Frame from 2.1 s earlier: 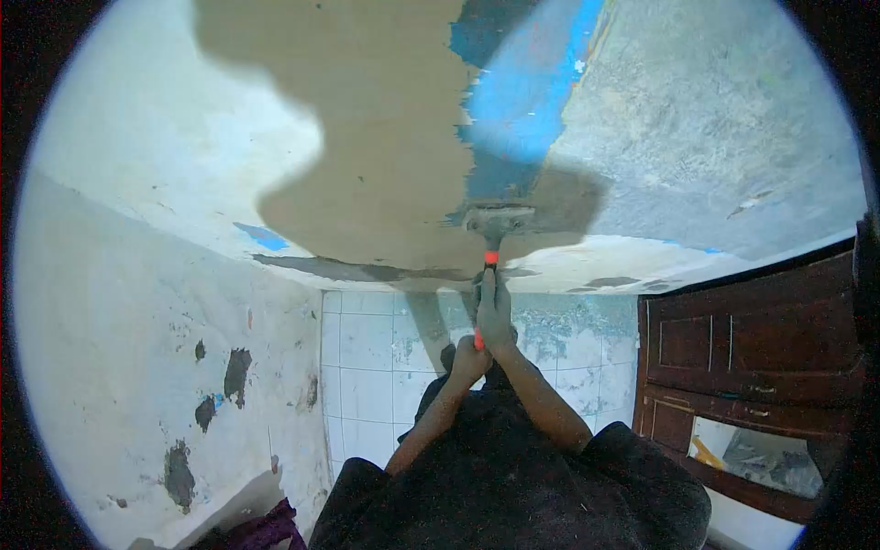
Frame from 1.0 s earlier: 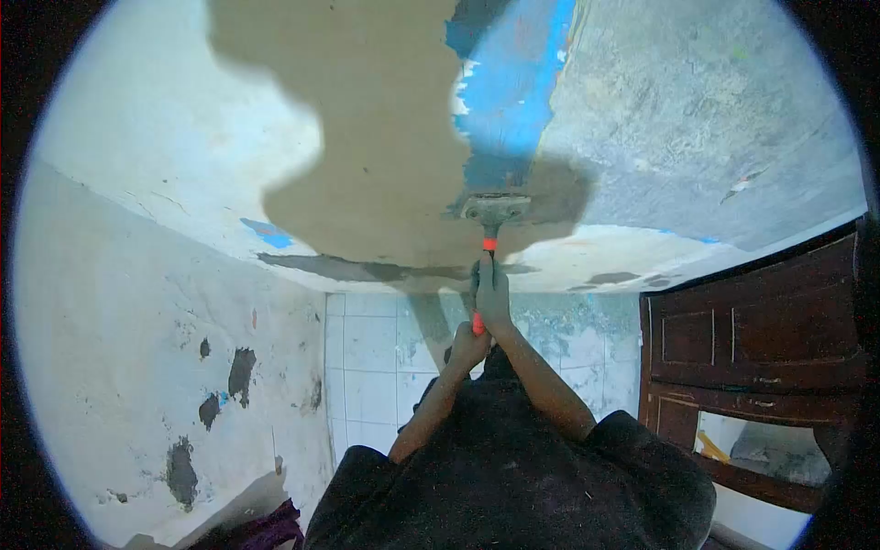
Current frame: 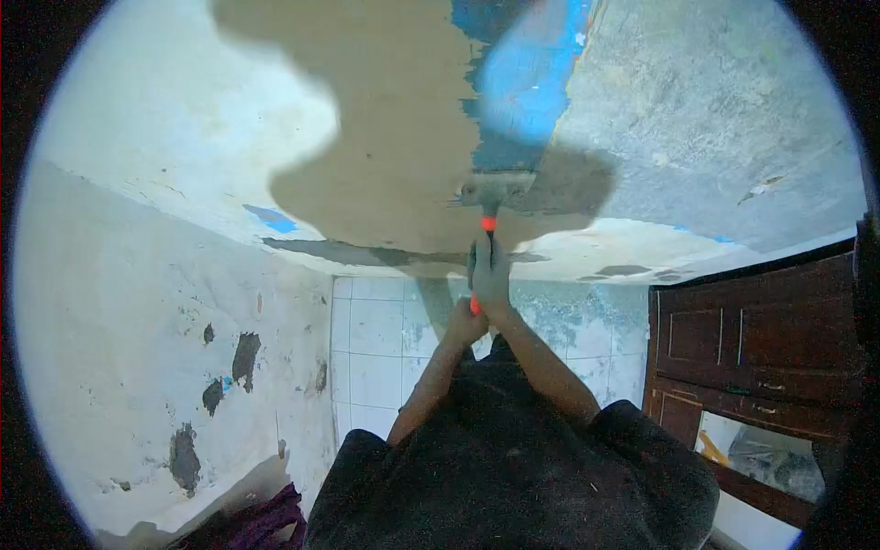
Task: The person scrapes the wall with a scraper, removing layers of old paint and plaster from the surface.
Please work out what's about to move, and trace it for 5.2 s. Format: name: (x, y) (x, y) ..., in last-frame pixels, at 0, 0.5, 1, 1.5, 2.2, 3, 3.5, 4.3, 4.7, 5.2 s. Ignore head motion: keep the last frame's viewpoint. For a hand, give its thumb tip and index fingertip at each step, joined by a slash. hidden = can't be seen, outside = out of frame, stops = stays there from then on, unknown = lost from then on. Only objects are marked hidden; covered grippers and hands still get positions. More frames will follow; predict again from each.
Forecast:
paint scraper with orange and black handle: (488, 224) (493, 237) (490, 232) (483, 245) (466, 240) (459, 243) (457, 235) (449, 233) (450, 222) (455, 228)
left hand: (487, 305)/(485, 315) (493, 316)/(490, 331) (492, 318)/(490, 330) (484, 323)/(477, 336) (480, 314)/(480, 321) (469, 315)/(471, 317) (472, 318)/(471, 322) (465, 314)/(459, 313) (470, 312)/(467, 314) (468, 306)/(464, 300)
right hand: (483, 238)/(476, 257) (488, 252)/(484, 269) (485, 249)/(482, 268) (474, 260)/(471, 279) (467, 249)/(466, 267) (457, 250)/(452, 277) (456, 244)/(454, 273) (453, 247)/(450, 275) (449, 236)/(447, 267) (455, 237)/(449, 265)

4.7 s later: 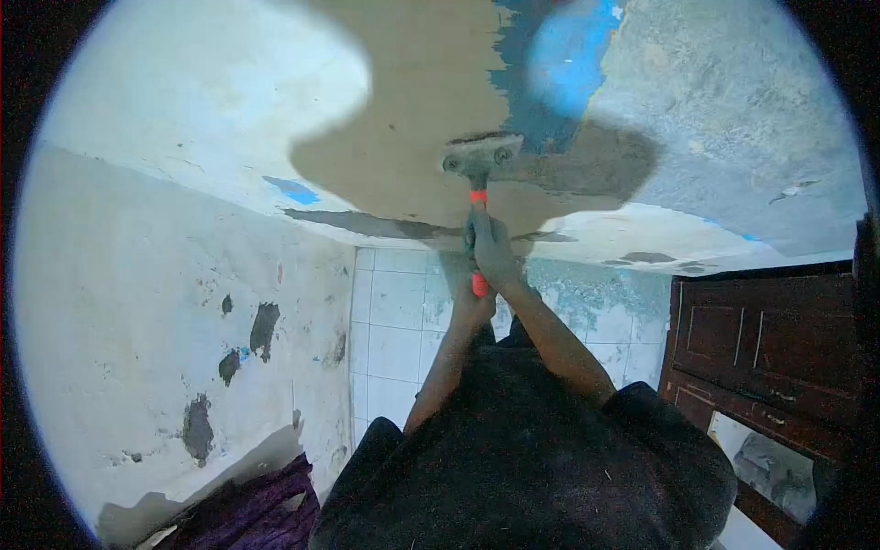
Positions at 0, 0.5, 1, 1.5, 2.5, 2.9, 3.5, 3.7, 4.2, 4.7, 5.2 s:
paint scraper with orange and black handle: (477, 197) (483, 204) (495, 172) (491, 205) (493, 211) (495, 212) (495, 214) (507, 207) (519, 187) (506, 210) (495, 212)
left hand: (493, 290)/(491, 292) (492, 284)/(488, 278) (495, 267)/(491, 265) (486, 284)/(481, 293) (492, 299)/(488, 303) (493, 291)/(490, 293) (492, 297)/(488, 300) (501, 293)/(492, 299) (507, 276)/(503, 282) (506, 294)/(504, 296) (507, 290)/(508, 294)
right hand: (476, 211)/(473, 243) (483, 213)/(475, 242) (496, 181)/(488, 218) (493, 209)/(480, 237) (498, 222)/(484, 247) (498, 222)/(485, 247) (497, 222)/(485, 247) (508, 219)/(496, 245) (523, 199)/(507, 226) (511, 216)/(498, 245) (501, 215)/(492, 247)

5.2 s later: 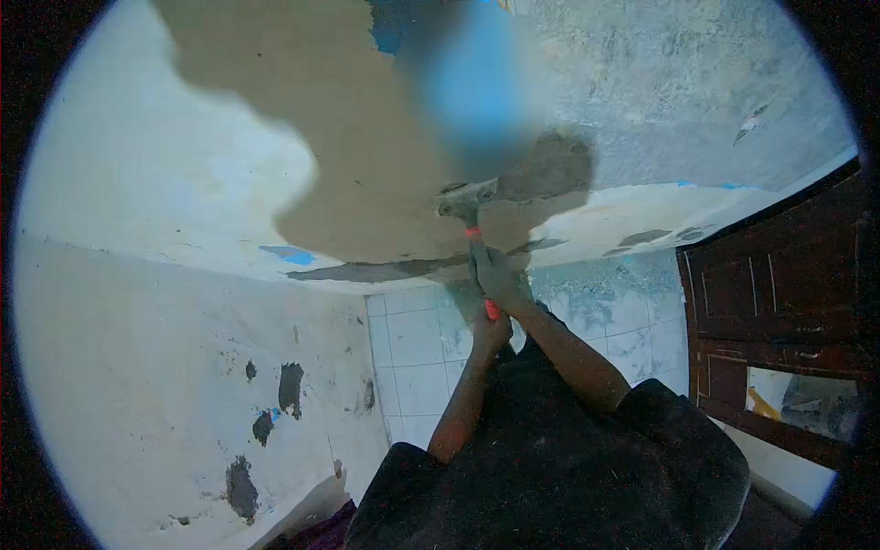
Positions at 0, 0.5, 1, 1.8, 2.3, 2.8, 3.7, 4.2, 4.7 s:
paint scraper with orange and black handle: (473, 234) (468, 233) (467, 221) (462, 217) (467, 215) (480, 207) (483, 221) (483, 229) (485, 231)
left hand: (503, 303)/(506, 307) (497, 305)/(497, 309) (494, 296)/(492, 294) (496, 293)/(489, 293) (489, 295)/(488, 297) (500, 288)/(497, 291) (510, 299)/(504, 298) (510, 306)/(509, 312) (511, 309)/(507, 314)
right hand: (477, 236)/(477, 266) (471, 239)/(470, 268) (467, 226)/(470, 259) (463, 221)/(463, 254) (469, 223)/(463, 256) (484, 212)/(480, 245) (488, 223)/(486, 257) (487, 234)/(486, 266) (487, 237)/(484, 270)

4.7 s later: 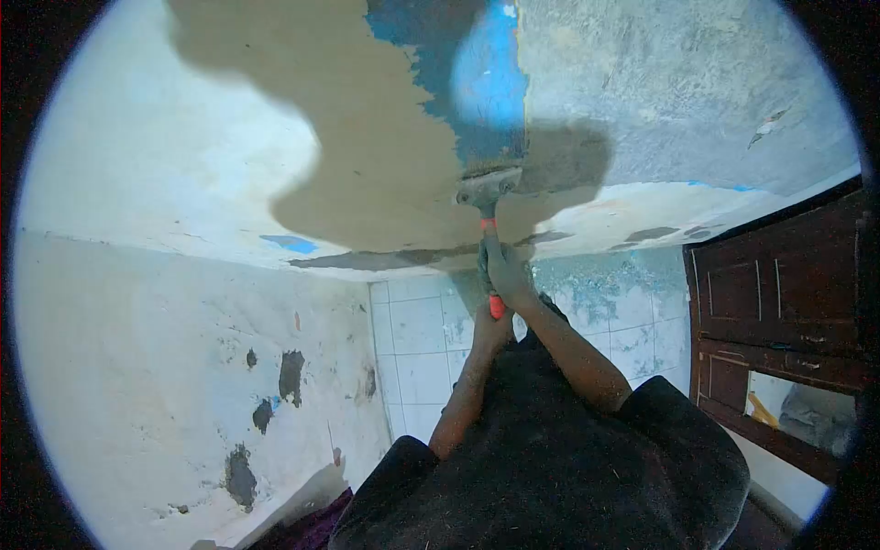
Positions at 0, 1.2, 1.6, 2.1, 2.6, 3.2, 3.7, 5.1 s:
paint scraper with orange and black handle: (488, 224) (509, 216) (512, 219) (516, 222) (505, 205) (507, 211) (514, 200) (503, 217)
left hand: (513, 304)/(509, 309) (523, 294)/(521, 304) (525, 303)/(524, 314) (532, 306)/(524, 313) (529, 287)/(528, 303) (523, 290)/(517, 285) (524, 284)/(521, 283) (515, 296)/(514, 304)
right hand: (490, 231)/(486, 264) (507, 223)/(506, 254) (506, 232)/(508, 259) (507, 233)/(510, 257) (508, 222)/(516, 252) (505, 220)/(504, 249) (507, 211)/(504, 241) (496, 224)/(492, 255)

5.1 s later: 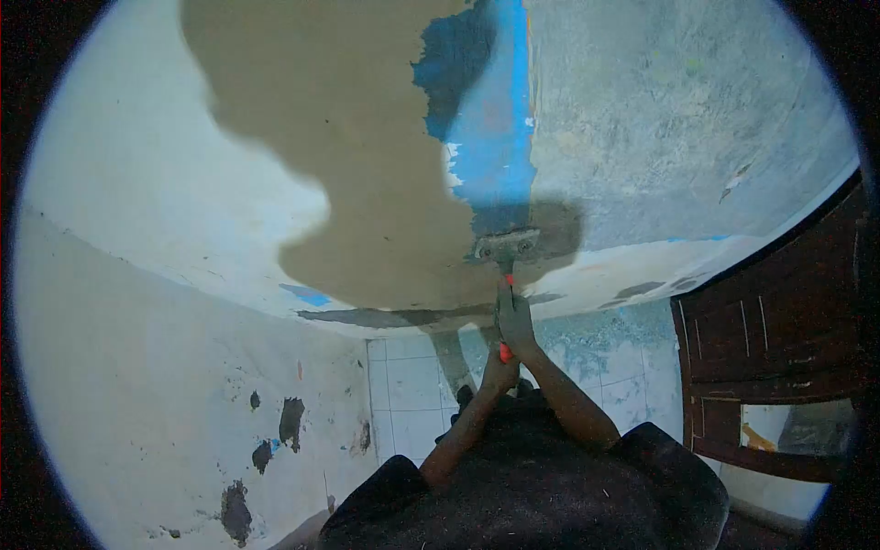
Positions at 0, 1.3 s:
paint scraper with orange and black handle: (507, 279) (529, 281)
right hand: (502, 285)/(498, 312) (526, 285)/(521, 313)

